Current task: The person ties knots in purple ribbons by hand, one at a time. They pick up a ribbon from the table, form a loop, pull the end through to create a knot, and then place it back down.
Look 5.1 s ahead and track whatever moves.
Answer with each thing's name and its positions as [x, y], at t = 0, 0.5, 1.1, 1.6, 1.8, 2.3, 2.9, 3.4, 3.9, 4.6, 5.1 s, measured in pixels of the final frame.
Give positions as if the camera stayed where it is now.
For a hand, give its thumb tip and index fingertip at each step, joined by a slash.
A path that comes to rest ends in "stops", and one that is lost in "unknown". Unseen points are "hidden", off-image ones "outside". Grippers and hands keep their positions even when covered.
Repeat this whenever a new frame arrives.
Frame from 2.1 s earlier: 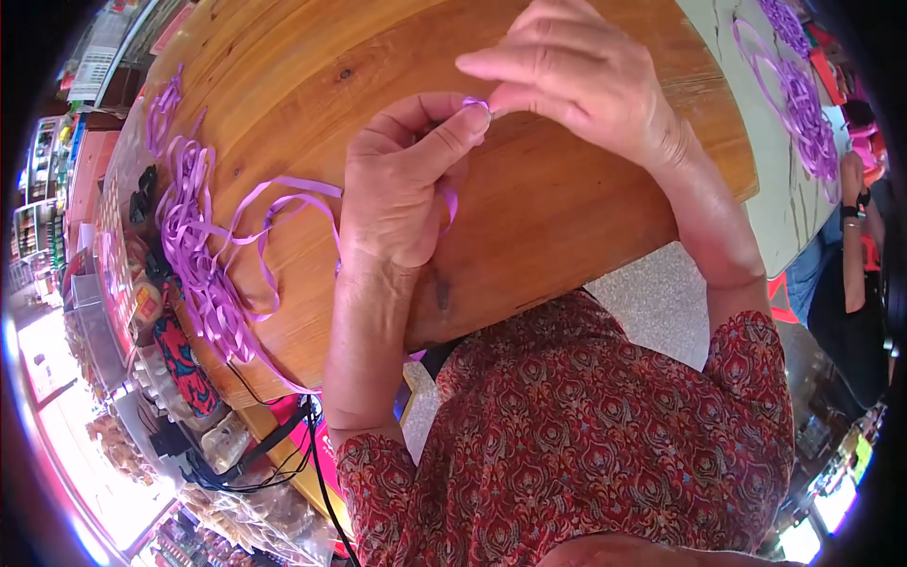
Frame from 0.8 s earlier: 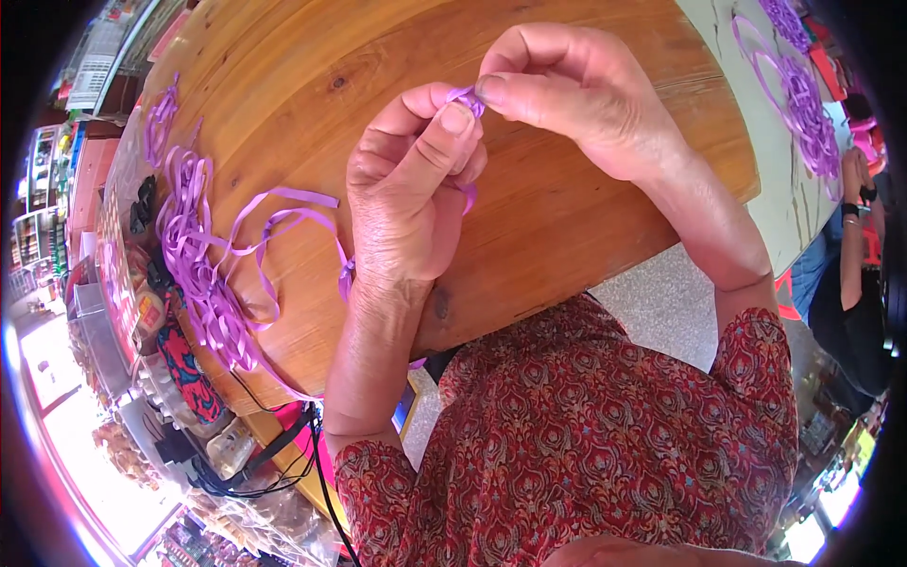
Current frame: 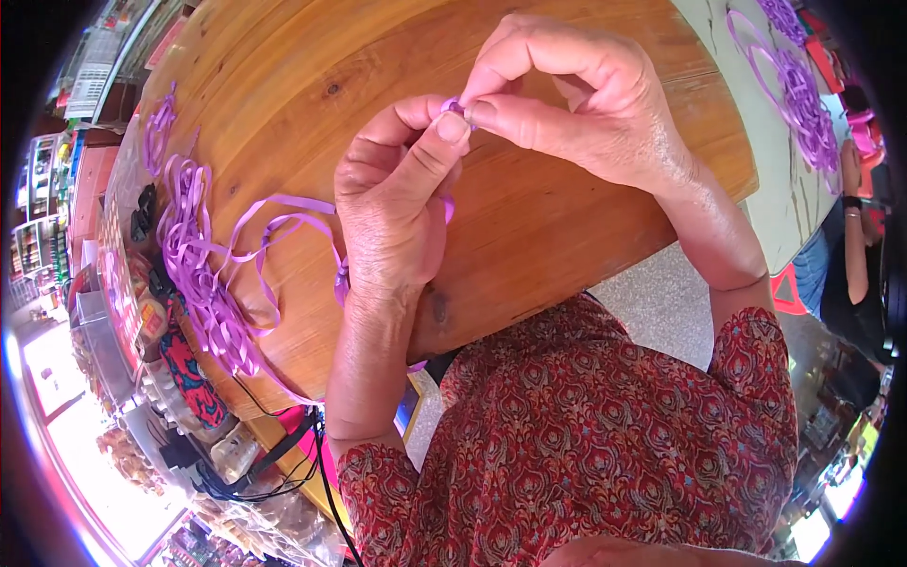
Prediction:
long purple ribbon: [342, 272] [337, 276] [339, 275] [340, 289] [336, 298] [342, 292] [416, 211] [351, 229] [386, 140] [465, 112] [479, 213]
left hand: [447, 119]/[445, 105] [463, 131]/[453, 102] [447, 120]/[452, 107] [432, 125]/[430, 117] [419, 128]/[418, 119] [427, 133]/[425, 123] [380, 119]/[400, 121] [50, 243]/[67, 200] [128, 218]/[129, 205] [351, 140]/[356, 143] [467, 132]/[478, 119]
right hand: [484, 118]/[485, 99] [483, 101]/[476, 86] [485, 117]/[448, 93] [493, 86]/[506, 81] [504, 116]/[493, 63] [499, 113]/[500, 100] [466, 160]/[427, 104] [475, 274]/[456, 258] [566, 89]/[544, 89] [597, 118]/[587, 102] [518, 150]/[540, 120]

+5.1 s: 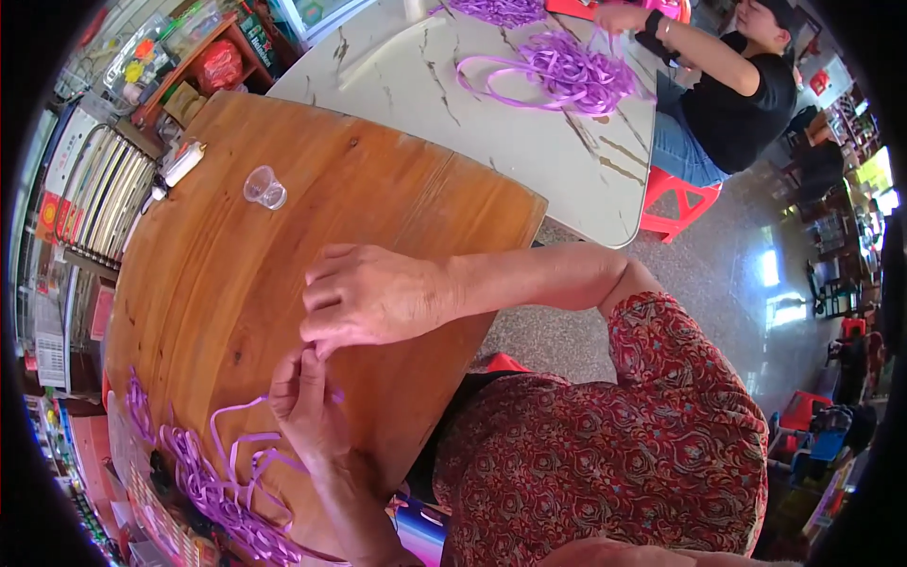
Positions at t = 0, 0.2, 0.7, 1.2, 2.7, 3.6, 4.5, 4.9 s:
long purple ribbon: [336, 397] [325, 397] [266, 396] [273, 397] [262, 395] [267, 393] [262, 402] [252, 406]
left hand: [307, 353]/[310, 341] [307, 350]/[304, 344] [307, 347]/[301, 330] [312, 350]/[322, 337] [329, 346]/[323, 336] [329, 354]/[325, 347] [335, 359]/[333, 354] [320, 348]/[313, 342]
right hand: [329, 354]/[327, 331] [345, 329]/[340, 313] [342, 342]/[330, 329] [344, 354]/[340, 338] [355, 275]/[335, 258] [362, 334]/[364, 320] [373, 369]/[364, 366] [351, 335]/[324, 339]

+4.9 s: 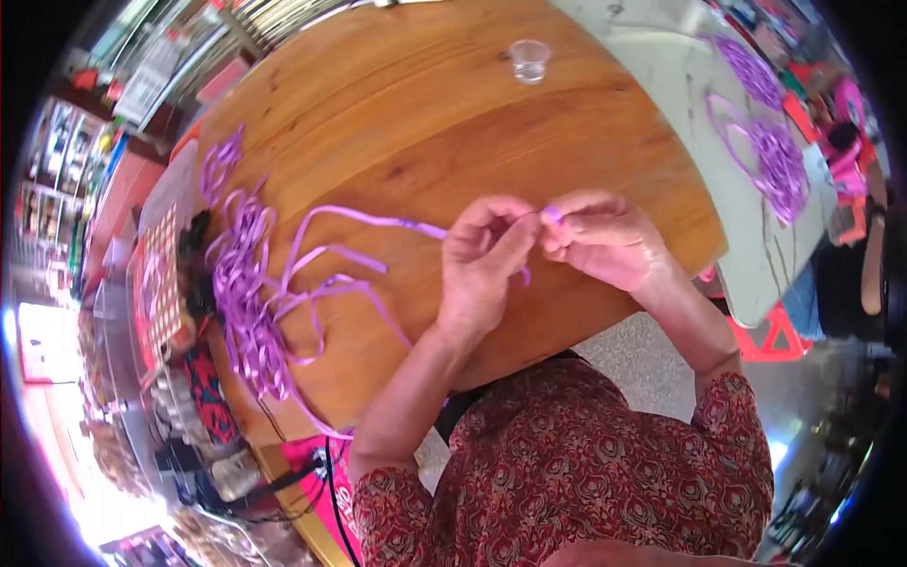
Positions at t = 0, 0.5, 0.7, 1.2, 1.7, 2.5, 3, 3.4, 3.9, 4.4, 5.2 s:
left hand: [525, 221]/[522, 210] [526, 209]/[526, 199] [534, 213]/[536, 197] [526, 222]/[527, 218] [525, 222]/[528, 215] [515, 222]/[511, 227] [500, 211]/[494, 213] [509, 213]/[508, 210] [507, 215]/[518, 209] [515, 211]/[520, 208] [517, 227]/[528, 221]
right hand: [578, 230]/[552, 215] [559, 202]/[540, 190] [559, 208]/[536, 189] [548, 224]/[533, 200] [550, 230]/[532, 209] [548, 226]/[557, 215] [522, 221]/[529, 214] [524, 218]/[529, 203] [540, 203]/[533, 205] [550, 204]/[546, 189] [545, 231]/[556, 228]

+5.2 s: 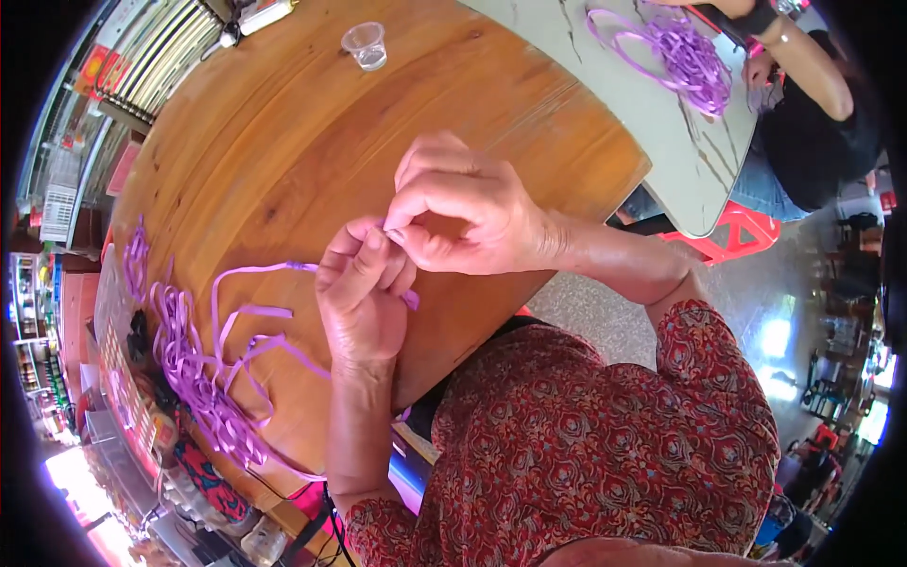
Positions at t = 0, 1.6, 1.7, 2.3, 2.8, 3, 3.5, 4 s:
long purple ribbon: [296, 265] [348, 282] [321, 270] [327, 271] [320, 273] [309, 269] [344, 288] [344, 288]
folded knotted purple ribbon: [136, 248] [136, 248] [136, 248] [137, 245] [90, 222] [67, 234] outside [702, 46]
left hand: [373, 234]/[383, 222] [324, 224]/[316, 219] [287, 224]/[280, 220] [145, 232]/[135, 232] [85, 224]/[88, 222] [43, 195]/[49, 191] outside [659, 37]/[681, 11]
right hand: [404, 226]/[408, 221] [485, 148]/[473, 141] [487, 148]/[476, 141] [486, 180]/[475, 169] [478, 182]/[468, 167] [475, 184]/[461, 164] [469, 115]/outside [725, 107]/[737, 35]

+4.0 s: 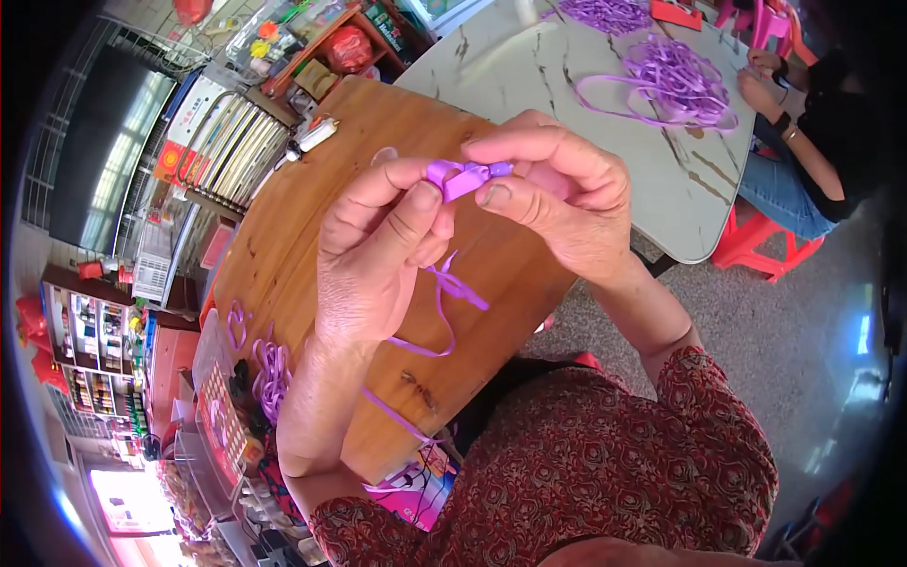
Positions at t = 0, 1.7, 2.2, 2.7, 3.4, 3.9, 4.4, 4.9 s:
long purple ribbon: [404, 344] [404, 344] [404, 344] [356, 334] [359, 321] [376, 307] [355, 331] [360, 330]
folded knotted purple ribbon: [451, 181] [714, 160] hidden hidden hidden hidden hidden hidden
left hand: [424, 196]/[440, 163] [471, 192]/[459, 158] [419, 304]/[408, 295] [440, 276]/[435, 271] [362, 333]/[352, 320] [377, 311]/[373, 304] [346, 339]/[347, 332] [343, 333]/[342, 328]
right hand: [489, 202]/[476, 150] [755, 100]/[732, 73] unknown

